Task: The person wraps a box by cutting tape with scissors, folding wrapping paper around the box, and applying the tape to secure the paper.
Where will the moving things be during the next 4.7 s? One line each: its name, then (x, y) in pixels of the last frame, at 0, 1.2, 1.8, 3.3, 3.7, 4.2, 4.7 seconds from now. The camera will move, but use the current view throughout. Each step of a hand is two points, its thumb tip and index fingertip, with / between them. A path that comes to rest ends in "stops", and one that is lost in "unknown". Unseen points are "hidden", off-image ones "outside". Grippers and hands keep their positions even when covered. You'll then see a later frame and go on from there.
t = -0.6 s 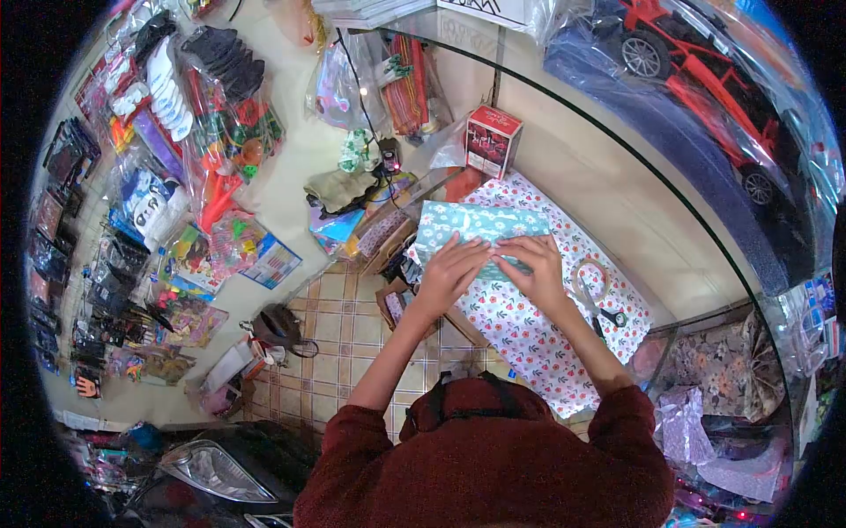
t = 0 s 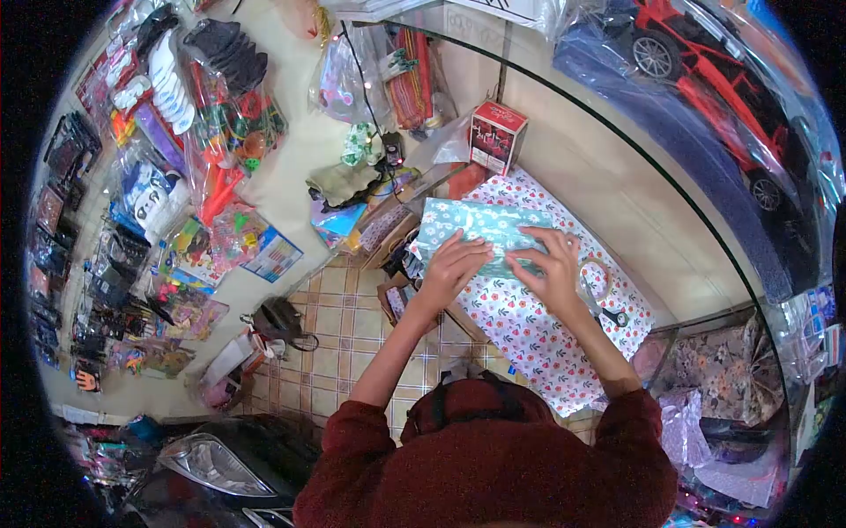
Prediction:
box wrapped in teal floral paper: (486, 234) (483, 242) (471, 249) (491, 233) (490, 227) (485, 230) (484, 233)
left hand: (482, 267)/(490, 256) (476, 273)/(487, 259) (435, 249)/(403, 217) (446, 266)/(451, 257) (444, 255)/(449, 240) (480, 275)/(492, 257) (474, 276)/(466, 247)
right hand: (511, 264)/(514, 256) (547, 258)/(550, 250) (504, 268)/(507, 225) (500, 264)/(498, 257) (530, 256)/(531, 251) (504, 275)/(510, 269) (540, 261)/(544, 254)

